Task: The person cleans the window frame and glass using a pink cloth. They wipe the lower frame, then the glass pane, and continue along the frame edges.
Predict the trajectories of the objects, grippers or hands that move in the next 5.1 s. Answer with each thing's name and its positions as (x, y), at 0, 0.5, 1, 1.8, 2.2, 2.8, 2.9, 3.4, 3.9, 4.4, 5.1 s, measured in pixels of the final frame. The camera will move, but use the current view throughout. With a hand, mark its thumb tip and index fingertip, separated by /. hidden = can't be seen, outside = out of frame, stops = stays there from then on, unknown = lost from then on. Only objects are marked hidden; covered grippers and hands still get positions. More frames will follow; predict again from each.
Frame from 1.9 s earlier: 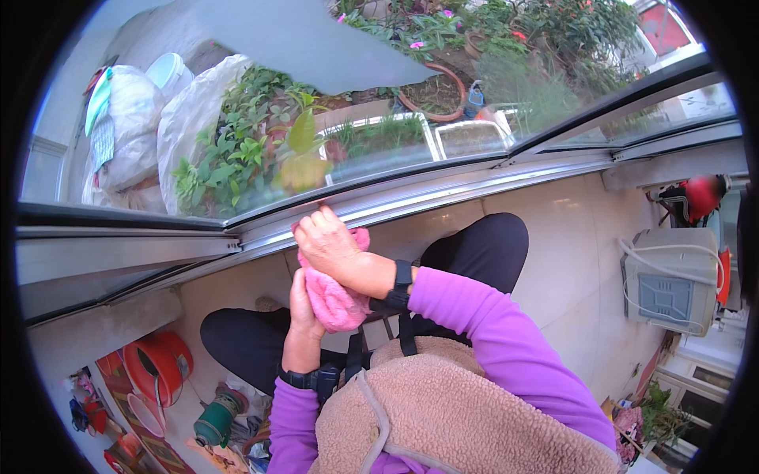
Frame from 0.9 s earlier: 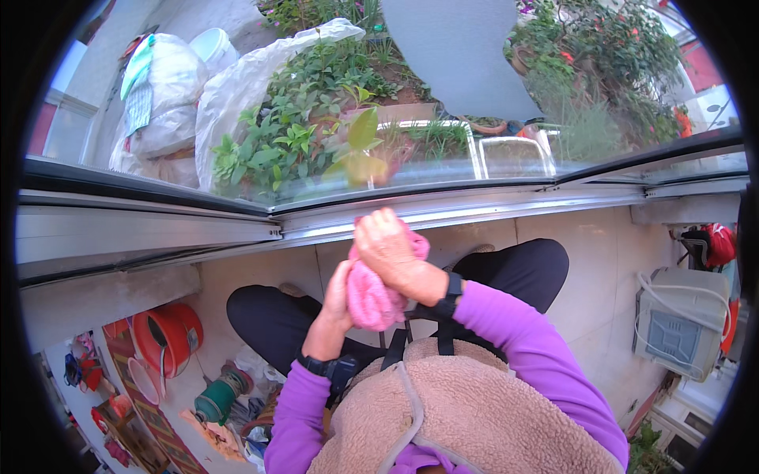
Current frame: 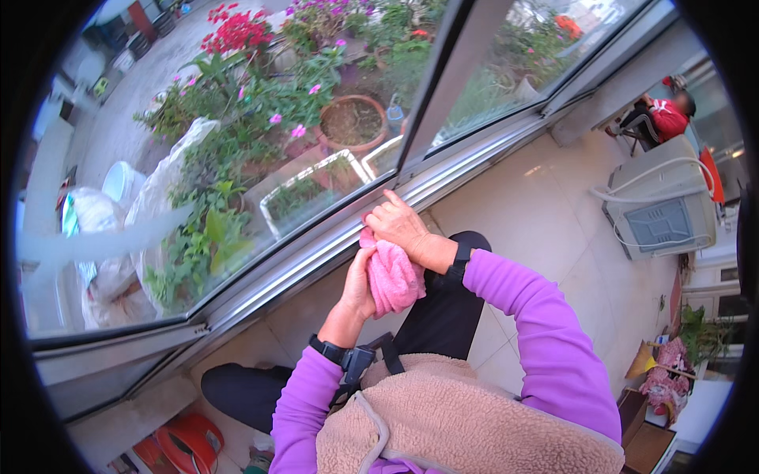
pink cloth: (391, 274) (460, 216) (485, 189) (507, 180) (492, 191) (405, 262) (381, 279) (329, 327) (291, 348) (324, 332) (404, 252)
left hand: (373, 245)/(391, 243) (460, 197)/(467, 198) (484, 181)/(486, 180) (512, 174)/(513, 166) (493, 183)/(499, 176) (383, 271)/(393, 256) (354, 295)/(365, 278) (303, 360)/(311, 345) (263, 397)/(273, 380) (268, 390)/(278, 374) (379, 290)/(390, 274)
right hand: (374, 226)/(376, 223) (461, 172)/(461, 169) (499, 149)/(499, 147) (537, 122)/(535, 123) (524, 128)/(523, 129) (454, 173)/(452, 172) (430, 188)/(427, 186) (353, 233)/(346, 231) (328, 265)/(315, 249) (396, 238)/(391, 229) (454, 167)/(457, 170)

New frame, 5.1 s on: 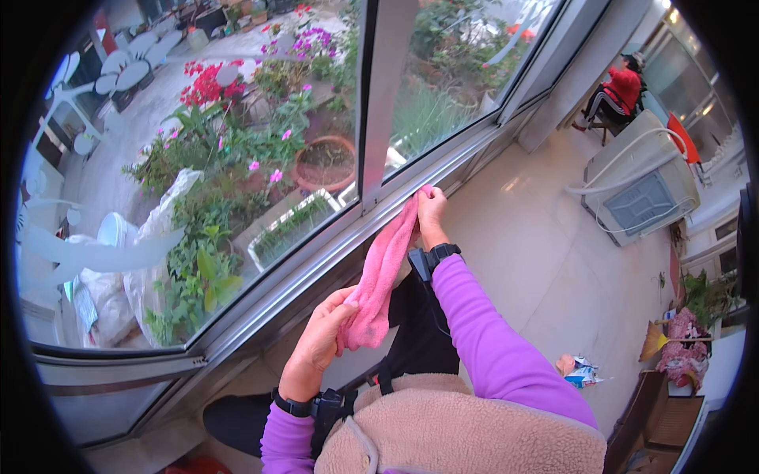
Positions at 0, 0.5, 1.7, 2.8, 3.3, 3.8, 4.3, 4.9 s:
pink cloth: (379, 273) (335, 316) (245, 419) (189, 453) (182, 461) (188, 455) (190, 446) (267, 385)
left hand: (353, 305)/(363, 290) (309, 354)/(319, 341) (230, 445)/(228, 426) (181, 470)/(178, 460) (170, 473)/(167, 465) (177, 469)/(173, 460) outside/(184, 473) (258, 409)/(249, 398)
right hand: (420, 189)/(423, 192) (365, 238)/(375, 235) (226, 365)/(222, 360) (163, 419)/(163, 417) (150, 434)/(148, 431) (163, 426)/(155, 417) (190, 386)/(184, 382) (283, 362)/(281, 365)

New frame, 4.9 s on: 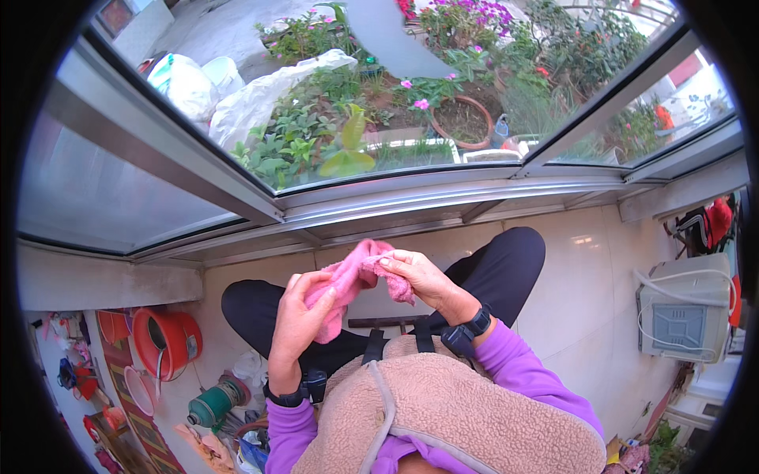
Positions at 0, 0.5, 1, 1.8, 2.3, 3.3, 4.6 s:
pink cloth: (353, 273) (401, 260) (372, 275) (288, 245) (363, 233) (496, 211) (560, 185)
left hand: (331, 292)/(326, 276) (399, 284)/(383, 252) (363, 266)/(369, 262) (269, 256)/(269, 232) (369, 243)/(368, 224) (484, 208)/(480, 189) (440, 221)/(440, 196)
right hand: (385, 259)/(375, 261) (403, 253)/(386, 247) (411, 281)/(398, 249) (314, 226)/(308, 211) (373, 218)/(372, 203) (518, 218)/(512, 206) (531, 189)/(537, 175)

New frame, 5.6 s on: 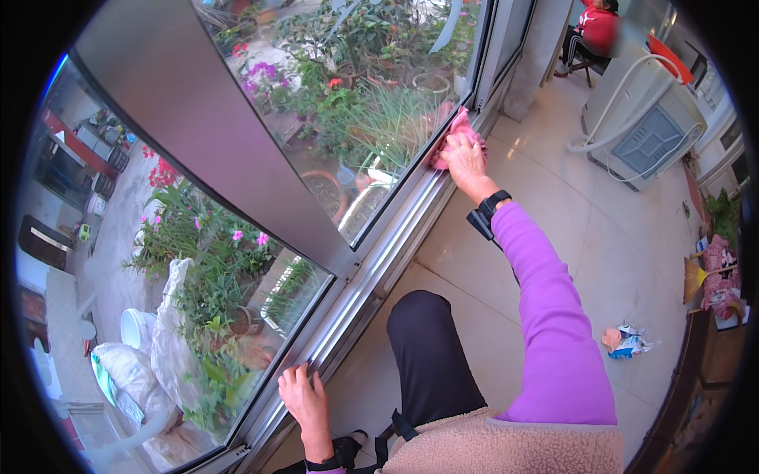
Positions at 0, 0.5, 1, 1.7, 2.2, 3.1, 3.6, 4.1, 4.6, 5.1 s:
pink cloth: (459, 136) (478, 112) (465, 134) (435, 169) (476, 117) (386, 246) (344, 322) (284, 395) (291, 423) (309, 448)
left hand: (316, 377)/(304, 365) (313, 379)/(305, 369) (313, 377)/(305, 367) (313, 376)/(305, 366) (313, 378)/(305, 368) (320, 368)/(311, 360) (318, 399)/(302, 387) (309, 426)/(290, 417) (322, 453)/(304, 437) (296, 455)/(287, 437)
right hand: (449, 161)/(447, 159) (468, 128)/(466, 126) (451, 156)/(448, 152) (433, 196)/(426, 192) (467, 131)/(466, 129) (386, 263)/(377, 262) (358, 288)/(341, 280) (290, 388)/(282, 380) (279, 397)/(269, 401) (303, 439)/(301, 430)

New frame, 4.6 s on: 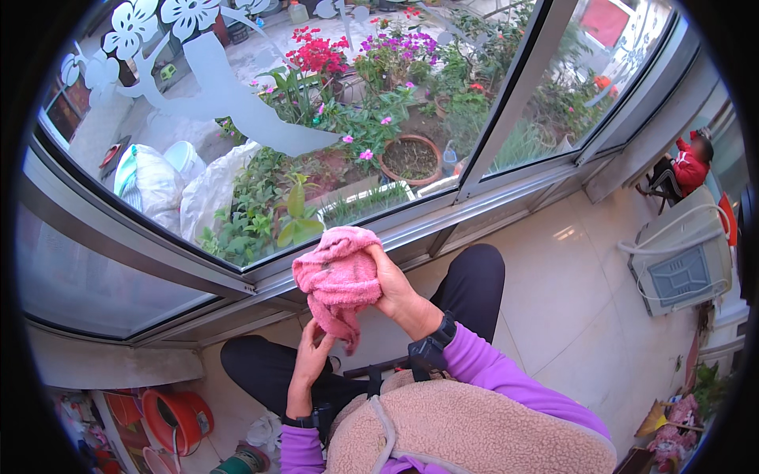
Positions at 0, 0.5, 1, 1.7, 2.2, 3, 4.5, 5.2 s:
pink cloth: (338, 280) (338, 311) (352, 300) (356, 245) (312, 262) (369, 240) (431, 200) (487, 113)
left hand: (334, 331)/(321, 311) (323, 309)/(321, 293) (341, 291)/(316, 272) (255, 315)/(259, 338) (259, 319)/(260, 342) (243, 314)/(253, 334) (270, 313)/(274, 335) (279, 300)/(282, 322)
right hand: (365, 240)/(345, 243) (347, 295)/(340, 292) (372, 283)/(360, 273) (339, 280)/(339, 243) (304, 288)/(295, 274) (358, 264)/(355, 244) (413, 208)/(444, 184) (468, 114)/(508, 96)

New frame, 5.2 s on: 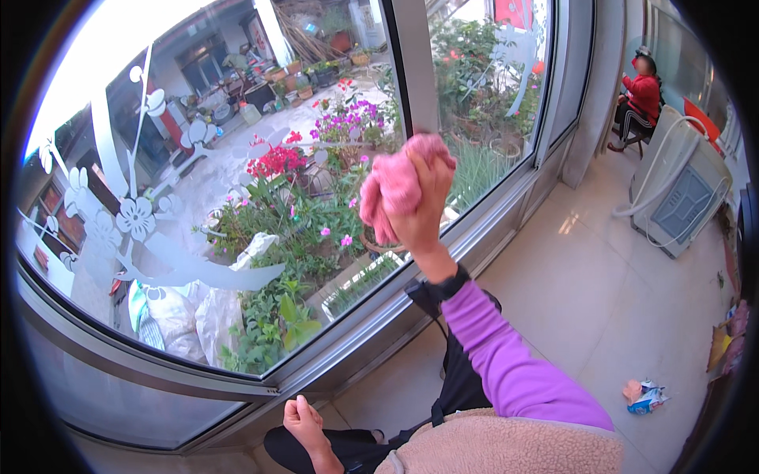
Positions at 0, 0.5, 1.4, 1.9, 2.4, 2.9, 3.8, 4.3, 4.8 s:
pink cloth: (403, 186) (413, 118) (321, 11) (376, 97) (313, 50) (265, 193) (75, 88) (171, 325) (311, 315)
left hand: (295, 396)/(304, 413) (297, 387)/(304, 404) (291, 390)/(300, 406) (277, 352)/(276, 363) (230, 157)/(222, 102) (179, 266)/(158, 236) (128, 348)/(90, 338) (113, 342)/(82, 336) (111, 351)/(81, 343)
right hand: (388, 194)/(414, 161) (413, 95)/(431, 70) (305, 41)/(297, 11) (363, 94)/(356, 58) (298, 46)/(277, 41) (265, 216)/(234, 201) unknown

